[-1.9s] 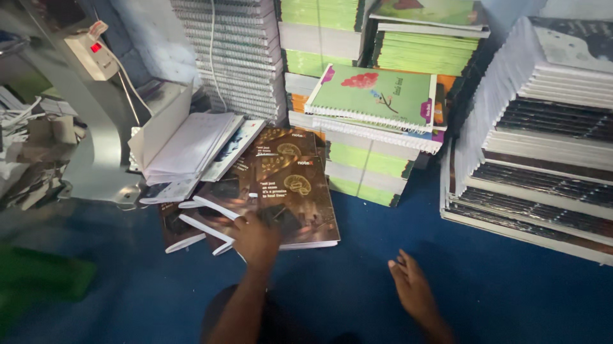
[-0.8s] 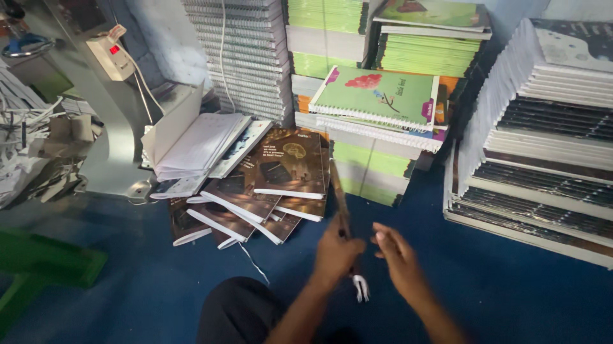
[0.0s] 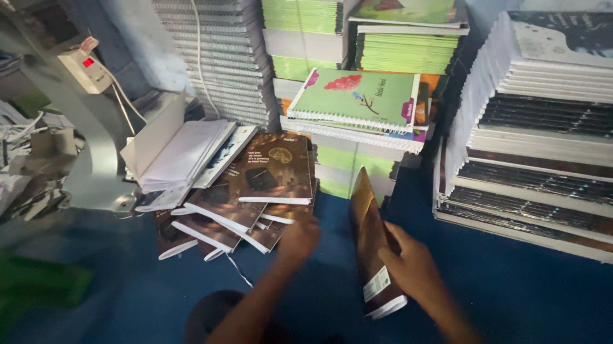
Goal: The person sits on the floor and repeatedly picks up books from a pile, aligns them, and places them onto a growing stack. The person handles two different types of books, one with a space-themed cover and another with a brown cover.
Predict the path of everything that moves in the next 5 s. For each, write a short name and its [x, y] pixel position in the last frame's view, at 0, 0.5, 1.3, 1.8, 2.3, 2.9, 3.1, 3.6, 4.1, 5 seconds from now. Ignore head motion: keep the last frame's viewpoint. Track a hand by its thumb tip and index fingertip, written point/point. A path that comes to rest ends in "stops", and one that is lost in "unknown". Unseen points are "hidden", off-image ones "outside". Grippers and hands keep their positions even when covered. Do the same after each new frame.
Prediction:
brown notebook: [374, 244] [376, 244] [379, 245] [378, 243] [377, 244] [379, 233] [379, 233] [383, 234] [382, 233] [389, 231]
brown notebook: [278, 169] [276, 168] [280, 197] [290, 214] [323, 241] [368, 234] [366, 235] [363, 238] [354, 237] [360, 238]
brown notebook: [223, 198] [223, 198] [223, 198] [223, 198] [223, 198] [223, 198] [223, 198] [223, 198] [238, 185] [275, 222]
left hand: [321, 225]/[315, 215] [286, 211]/[273, 188] [270, 228]/[248, 221] [277, 239]/[266, 220] [316, 274]/[303, 238] [375, 280]/[359, 235] [381, 294]/[364, 239] [331, 245]/[327, 225] [275, 231]/[254, 207] [262, 240]/[221, 217]
right hand: [381, 249]/[386, 223] [381, 251]/[390, 227] [383, 250]/[392, 225] [382, 248]/[393, 225] [378, 246]/[387, 219] [377, 239]/[382, 220] [376, 234]/[381, 219] [371, 246]/[386, 218] [372, 248]/[385, 222] [379, 245]/[391, 218]

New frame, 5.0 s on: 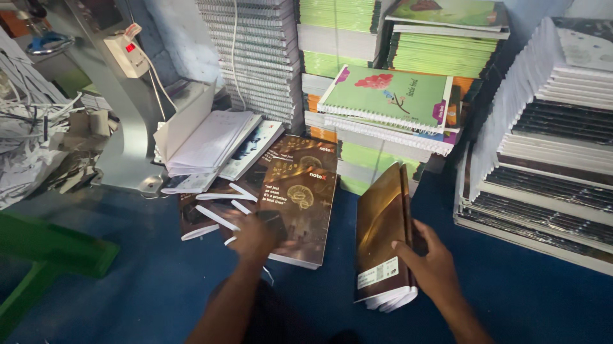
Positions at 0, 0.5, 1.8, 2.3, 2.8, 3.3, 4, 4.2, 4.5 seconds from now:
brown notebook: [381, 235] [377, 235] [390, 228] [392, 230] [396, 230] [403, 230] [400, 229] stops
brown notebook: [297, 212] [306, 216] [380, 228] [366, 224] [351, 209] [370, 231] stops
brown notebook: [302, 156] [302, 156] [302, 156] [302, 156] [296, 174] [295, 202] [298, 209] [303, 217] [315, 236]
left hand: [278, 231]/[240, 206] [293, 231]/[274, 209] [374, 235]/[376, 225] [319, 229]/[322, 222] [294, 231]/[294, 204] [284, 238]/[287, 222] [274, 230]/[256, 209] [285, 236]/[276, 216] [299, 244]/[297, 216]
right hand: [396, 245]/[409, 220] [391, 243]/[405, 219] [388, 235]/[403, 214] [382, 243]/[408, 216] [387, 245]/[409, 216] [394, 243]/[416, 216] [390, 243]/[413, 215] stops

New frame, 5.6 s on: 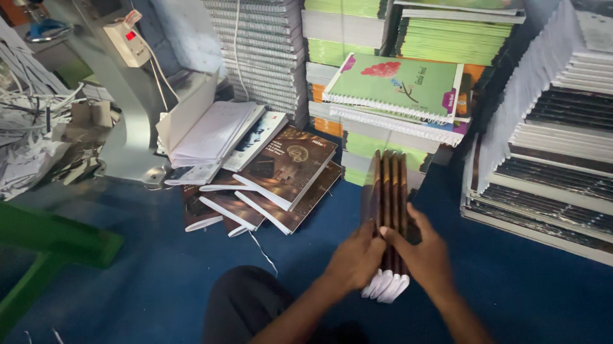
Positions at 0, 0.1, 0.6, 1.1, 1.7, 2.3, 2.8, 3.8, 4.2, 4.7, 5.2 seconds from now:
brown notebook: [395, 217] [396, 217] [405, 218] [403, 216] [406, 217] [405, 219] [405, 219] [401, 218] [400, 218] [407, 218] [407, 218]
brown notebook: [386, 217] [388, 217] [397, 219] [395, 217] [399, 217] [397, 219] [396, 219] [393, 218] [392, 217] [399, 218] [399, 218]
brown notebook: [373, 215] [374, 215] [374, 222] [371, 221] [374, 222] [374, 223] [374, 224] [377, 221] [384, 217] [391, 217] [389, 217]
brown notebook: [285, 165] [285, 165] [287, 165] [289, 175] [295, 192] [296, 190] [302, 195] [353, 216] [371, 215] [372, 218] [367, 219]
brown notebook: [305, 201] [305, 201] [305, 201] [305, 201] [305, 201] [305, 201] [305, 201] [305, 201] [305, 201] [305, 201] [292, 186]
left hand: [378, 238]/[372, 223] [374, 236]/[374, 225] [309, 205]/[300, 185] [302, 228]/[291, 206] [283, 213]/[259, 189] [278, 215]/[263, 190] [289, 214]/[273, 207] [340, 253]/[338, 231] [376, 254]/[366, 233] [355, 222]/[370, 238] [293, 218]/[283, 194]
right hand: [384, 230]/[407, 205] [387, 229]/[410, 208] [385, 237]/[423, 208] [383, 239]/[421, 209] [385, 237]/[425, 208] [387, 240]/[424, 212] [386, 240]/[426, 211] [381, 234]/[420, 207] [379, 229]/[418, 207] [375, 242]/[425, 210] [378, 243]/[425, 210]

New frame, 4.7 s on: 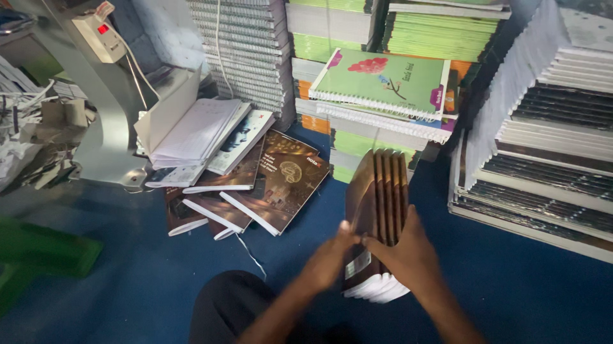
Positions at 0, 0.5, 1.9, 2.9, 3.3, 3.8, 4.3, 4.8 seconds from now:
brown notebook: [404, 216] [404, 216] [403, 217] [393, 217] [377, 220] [368, 224] [379, 233] [398, 224]
brown notebook: [397, 216] [396, 216] [396, 217] [385, 217] [370, 219] hidden hidden hidden
brown notebook: [389, 216] [388, 216] [388, 216] [377, 216] [364, 219] hidden hidden hidden
brown notebook: [380, 216] [379, 217] [380, 217] [369, 216] [358, 219] hidden hidden hidden
brown notebook: [279, 187] [279, 188] [293, 214] [355, 215] [347, 220] hidden hidden hidden
left hand: [345, 221]/[360, 236] [282, 218]/[271, 194] [274, 224]/[249, 207] [365, 208]/[346, 207] [396, 207]/[339, 195] [374, 216]/[341, 192] [379, 228]/[354, 208] [375, 227]/[362, 184]
right hand: [365, 241]/[414, 207] [368, 242]/[414, 207] [369, 239]/[413, 205] [368, 228]/[398, 205] [408, 213]/[383, 213] [406, 224]/[380, 217] [398, 241]/[395, 226] [423, 240]/[409, 225]

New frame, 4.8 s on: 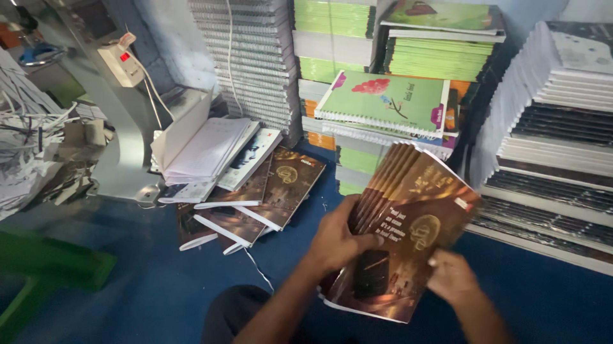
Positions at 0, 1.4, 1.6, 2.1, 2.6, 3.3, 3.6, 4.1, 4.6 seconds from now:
brown notebook: [404, 239] [387, 252] [388, 253] [387, 253] [384, 252] [383, 256] [381, 254] [382, 254] [380, 248]
left hand: [380, 242]/[367, 200] [344, 236]/[323, 202] [340, 218]/[324, 190] [344, 206]/[335, 203] [344, 233]/[332, 216] [340, 237]/[336, 226] [346, 238]/[335, 213] [360, 254]/[342, 215] [344, 245]/[346, 221]
right hand: [430, 255]/[416, 240] [411, 256]/[414, 234] [409, 256]/[414, 239] [410, 259]/[414, 244] [409, 260]/[412, 243] [407, 261]/[414, 237] [406, 258]/[411, 233] [410, 260]/[412, 236] [422, 245]/[412, 226]

